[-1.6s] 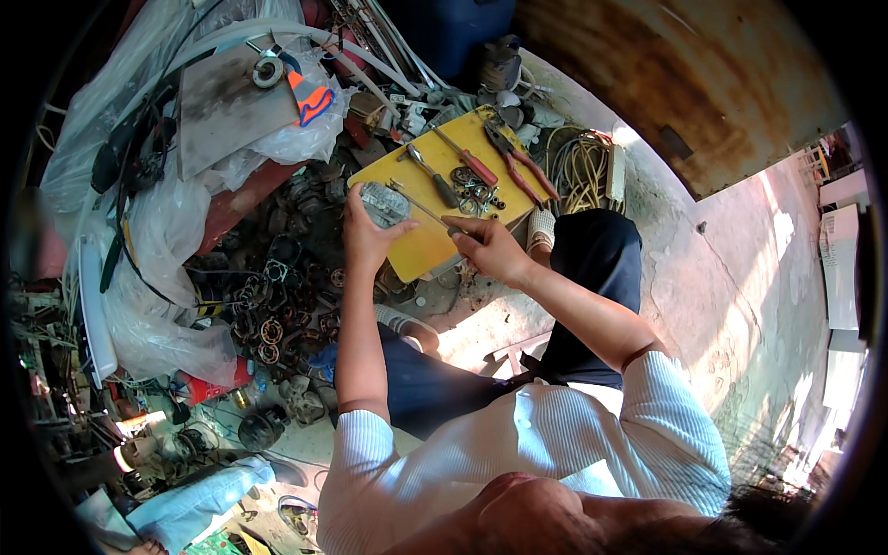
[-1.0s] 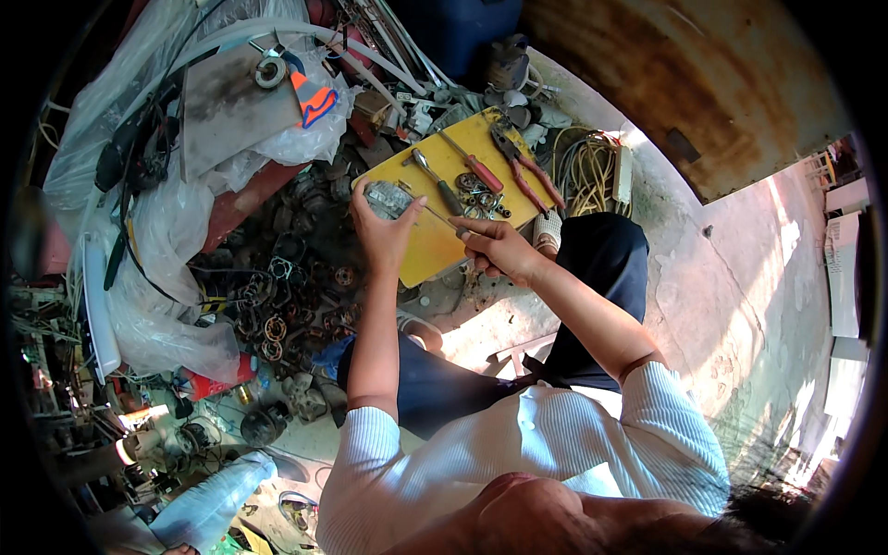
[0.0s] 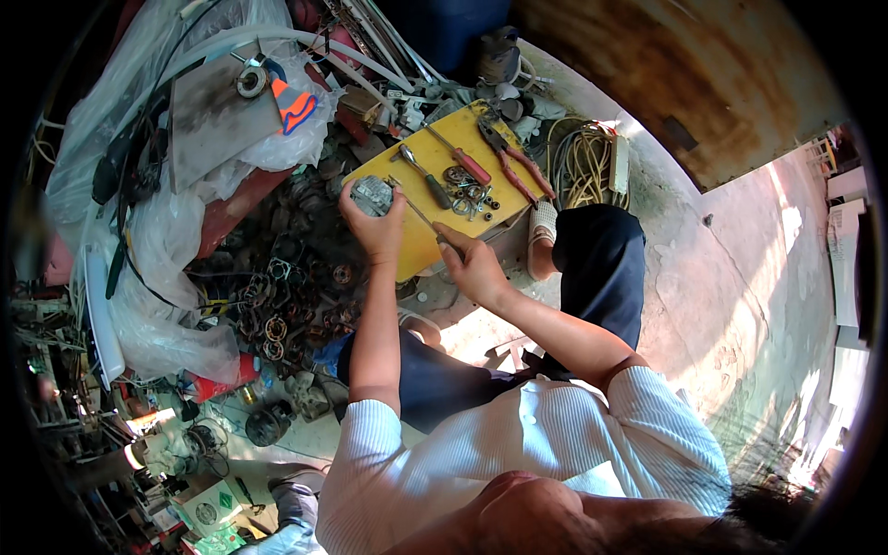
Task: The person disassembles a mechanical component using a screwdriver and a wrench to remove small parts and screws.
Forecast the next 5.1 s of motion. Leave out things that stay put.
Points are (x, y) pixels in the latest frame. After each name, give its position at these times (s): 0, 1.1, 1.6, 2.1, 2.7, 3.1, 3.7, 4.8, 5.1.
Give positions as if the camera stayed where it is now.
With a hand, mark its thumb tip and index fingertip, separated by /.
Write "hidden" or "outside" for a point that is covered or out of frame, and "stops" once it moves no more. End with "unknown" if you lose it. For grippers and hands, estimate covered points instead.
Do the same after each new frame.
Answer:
left hand: (396, 189)/(354, 180) (409, 197)/(367, 183) (409, 203)/(365, 189) (409, 204)/(365, 189) (410, 203)/(365, 189) (409, 203)/(364, 189) (411, 200)/(365, 187) (408, 191)/(365, 179) (409, 191)/(366, 178)
right hand: (444, 248)/(438, 224) (460, 243)/(450, 225) (466, 250)/(456, 224) (460, 239)/(449, 217) (462, 253)/(451, 236) (461, 252)/(448, 235) (460, 248)/(448, 234) (446, 253)/(444, 231) (446, 258)/(443, 237)

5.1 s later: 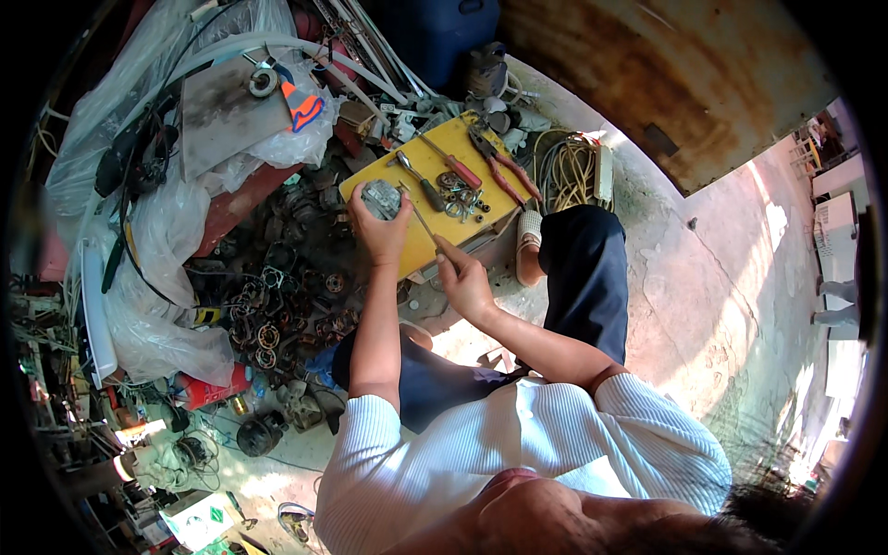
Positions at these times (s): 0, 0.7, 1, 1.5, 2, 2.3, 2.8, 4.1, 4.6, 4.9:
right hand: (440, 259)/(437, 239) (454, 256)/(444, 235) (449, 251)/(440, 232) (443, 240)/(434, 223) (440, 250)/(434, 226) (442, 253)/(436, 228) (450, 258)/(440, 237) (448, 252)/(439, 234) (439, 257)/(435, 237) (437, 260)/(435, 237)

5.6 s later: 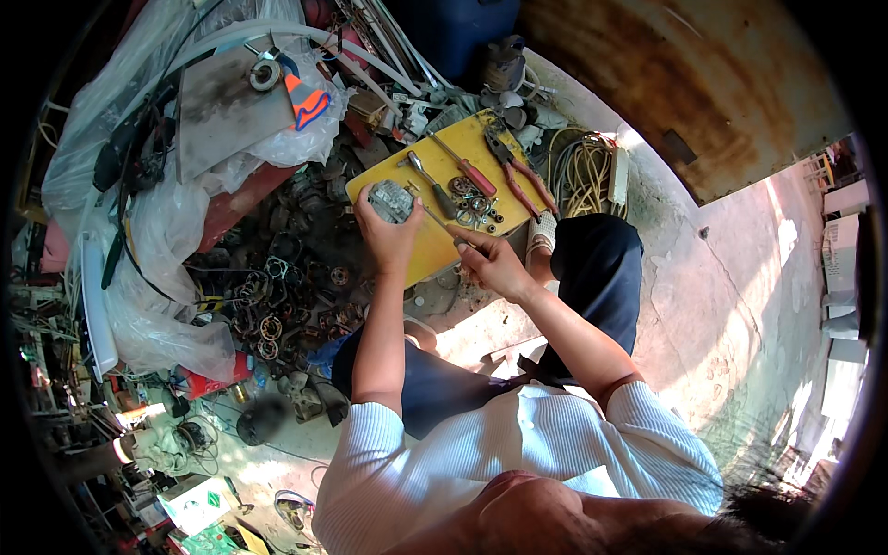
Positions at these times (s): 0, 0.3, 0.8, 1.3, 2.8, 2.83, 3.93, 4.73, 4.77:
left hand: (417, 201)/(370, 185) (418, 198)/(370, 184) (417, 196)/(374, 180) (385, 185)/(367, 185) (426, 219)/(380, 177) (427, 221)/(380, 177) (422, 204)/(385, 183) stops
right hand: (460, 250)/(448, 232) (456, 248)/(447, 229) (450, 258)/(447, 232) (463, 267)/(455, 241) (465, 259)/(455, 240) stops

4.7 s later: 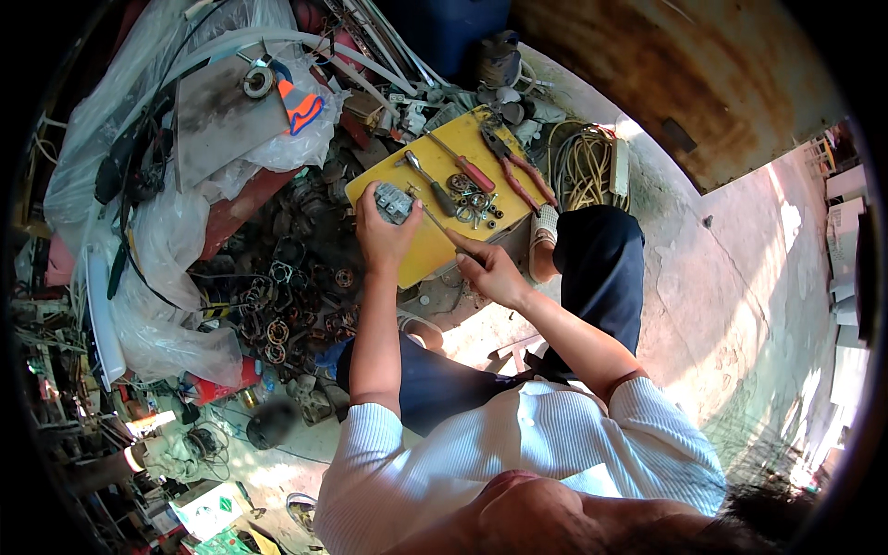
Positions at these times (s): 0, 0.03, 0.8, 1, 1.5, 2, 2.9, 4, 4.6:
right hand: (458, 256)/(445, 227) (458, 256)/(445, 227) (456, 251)/(445, 225) (455, 252)/(446, 225) (454, 252)/(450, 226) (476, 264)/(462, 238) (463, 259)/(451, 239) (457, 264)/(446, 244) (451, 263)/(441, 243)

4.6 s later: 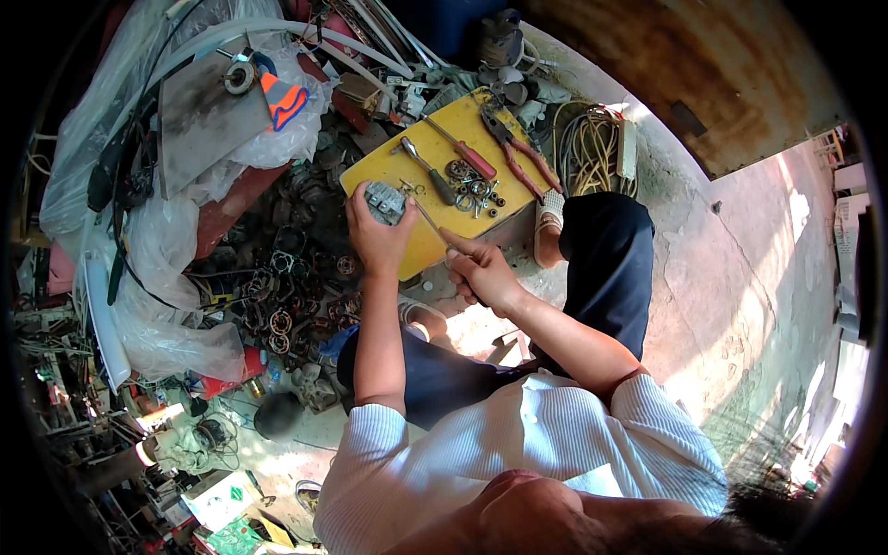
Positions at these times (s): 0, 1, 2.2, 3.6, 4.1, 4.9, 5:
gray metal motor housing: (384, 203) (393, 203) (395, 208) (415, 258) (408, 260) (425, 261) (424, 261)
black-handled screwdriver: (445, 243) (455, 232) (473, 133) (486, 153) stops
left hand: (409, 200)/(369, 183) (420, 200)/(374, 183) (417, 223)/(366, 189) (431, 280)/(394, 231) (427, 281)/(387, 233) (439, 286)/(410, 234) (436, 284)/(405, 232)
right hand: (451, 253)/(441, 231) (463, 244)/(451, 223) (469, 155)/(465, 146) (447, 243)/(440, 234) (450, 243)/(438, 231) (453, 244)/(452, 241) (452, 231)/(452, 229)

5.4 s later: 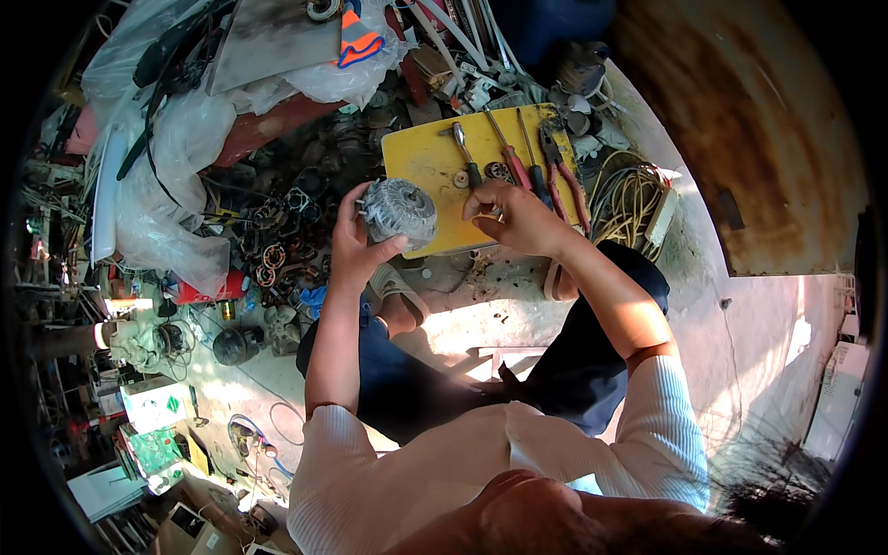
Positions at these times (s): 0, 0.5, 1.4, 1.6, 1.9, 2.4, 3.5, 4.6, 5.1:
gray metal motor housing: (400, 214) (419, 216) (380, 190) (389, 185) (402, 169) (399, 164) (417, 170) stops
red-handled screwdriver: (508, 151) (508, 151) (508, 151) (508, 151) (508, 151) (508, 151) (501, 137) (492, 146) (487, 135)
left hand: (406, 241)/(372, 184) (431, 242)/(396, 185) (392, 195)/(359, 170) (404, 190)/(369, 163) (422, 178)/(381, 150) (419, 173)/(377, 144) (425, 201)/(410, 141) (428, 201)/(405, 151) (433, 200)/(404, 153)
right hand: (474, 223)/(465, 215) (448, 207)/(450, 203) (496, 192)/(500, 190) (515, 161)/(516, 159) (469, 184)/(470, 176) (467, 201)/(474, 193) (517, 131)/(512, 138) (541, 130)/(528, 133) (539, 121)/(535, 118)

